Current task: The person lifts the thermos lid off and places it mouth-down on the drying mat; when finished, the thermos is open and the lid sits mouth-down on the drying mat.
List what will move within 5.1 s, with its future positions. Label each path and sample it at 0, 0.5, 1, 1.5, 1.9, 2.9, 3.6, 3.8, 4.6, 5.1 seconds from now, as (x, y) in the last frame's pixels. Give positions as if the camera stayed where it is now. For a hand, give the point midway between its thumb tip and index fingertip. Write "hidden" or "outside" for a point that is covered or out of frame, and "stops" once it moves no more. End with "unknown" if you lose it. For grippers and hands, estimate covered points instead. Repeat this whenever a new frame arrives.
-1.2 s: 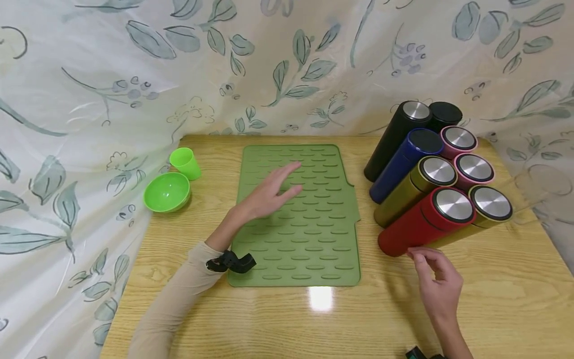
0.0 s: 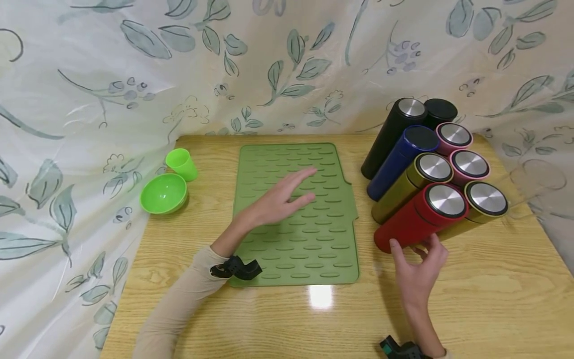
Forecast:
red thermos body: (409, 223) (407, 223) (402, 225) (390, 229) (382, 226) (354, 231) (351, 236) (350, 237) (351, 227) (355, 240)
red thermos lid with steel top: (442, 203) (441, 203) (432, 207) (369, 200) (356, 202) (320, 214) (323, 215) (324, 214) (327, 205) (332, 220)
right hand: (411, 235) (408, 228) (402, 227) (396, 230) (387, 229) (356, 235) (352, 234) (349, 234) (353, 227) (348, 235)

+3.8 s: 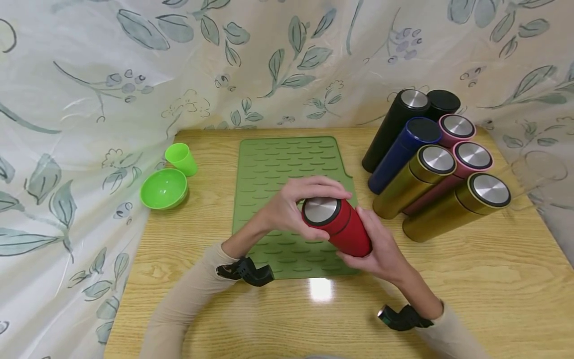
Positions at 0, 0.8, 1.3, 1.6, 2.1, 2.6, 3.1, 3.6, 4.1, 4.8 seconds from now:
red thermos body: (351, 234) (351, 225) (355, 238) (356, 230) (360, 224) (363, 232) (360, 232) (358, 227) stops
red thermos lid with steel top: (325, 212) (327, 203) (332, 219) (333, 210) (333, 211) (343, 215) (338, 215) (333, 204) stops
left hand: (340, 219) (344, 202) (335, 224) (338, 216) (344, 217) (345, 218) (344, 217) (344, 206) (339, 209) (350, 202)
right hand: (349, 231) (354, 224) (348, 232) (356, 226) (363, 216) (354, 222) (354, 228) (352, 224) stops

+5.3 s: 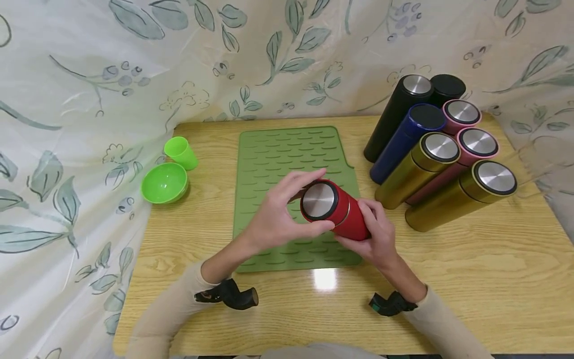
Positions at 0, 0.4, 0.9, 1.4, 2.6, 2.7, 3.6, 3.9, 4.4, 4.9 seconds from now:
red thermos body: (352, 219) (356, 218) (358, 217) hidden (364, 215) (366, 216) (376, 212) (379, 212) (380, 212) (397, 220)
red thermos lid with steel top: (322, 201) (317, 203) (322, 202) (322, 200) (281, 161) (279, 159) (255, 142) stops
left hand: (332, 200) (329, 200) (333, 199) (334, 198) (291, 155) (286, 152) (263, 139) (264, 139) stops

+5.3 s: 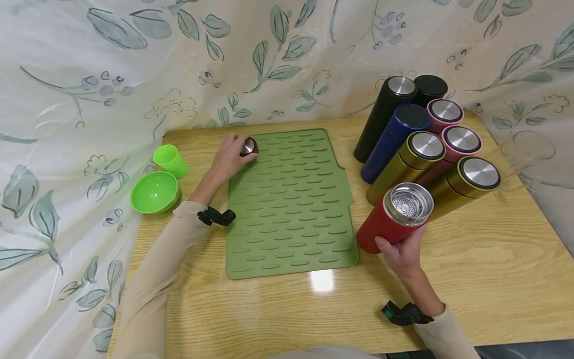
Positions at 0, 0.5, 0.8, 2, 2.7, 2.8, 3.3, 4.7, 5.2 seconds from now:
red thermos body: (389, 221) (388, 219) (393, 218) (463, 242) (515, 190) (515, 180) (505, 157) hidden hidden
right hand: (393, 217) (391, 215) (398, 216) (477, 241) (525, 183) (521, 175) (503, 161) unknown

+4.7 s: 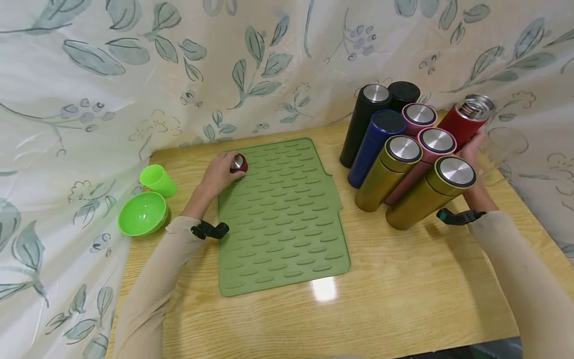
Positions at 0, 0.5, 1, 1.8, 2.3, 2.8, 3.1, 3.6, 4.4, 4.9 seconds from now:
gold thermos body: (422, 199) (422, 199) (422, 199) (422, 199) (422, 199) (422, 199) (420, 198) (417, 222) (331, 251) (327, 252)
gold thermos lid with steel top: (453, 175) (453, 175) (453, 175) (453, 175) (453, 175) (453, 175) (454, 173) (454, 200) (323, 212) (312, 214)

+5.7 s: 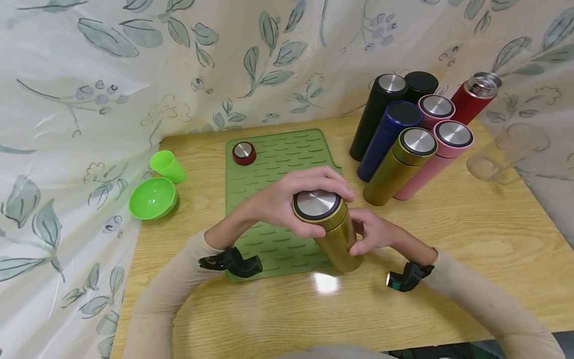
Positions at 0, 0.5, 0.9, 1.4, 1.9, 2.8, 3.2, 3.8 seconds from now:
gold thermos body: (337, 239) (335, 240) (339, 219) (343, 209) (348, 208) (345, 208) (345, 223) (343, 221)
gold thermos lid with steel top: (318, 206) (316, 205) (316, 199) (316, 190) (314, 186) (309, 191) (321, 204) (323, 194)
left hand: (340, 217) (337, 217) (338, 209) (338, 196) (330, 182) (323, 190) (326, 207) (324, 197)
right hand: (343, 240) (340, 242) (330, 225) (337, 207) (344, 212) (343, 211) (341, 222) (339, 223)

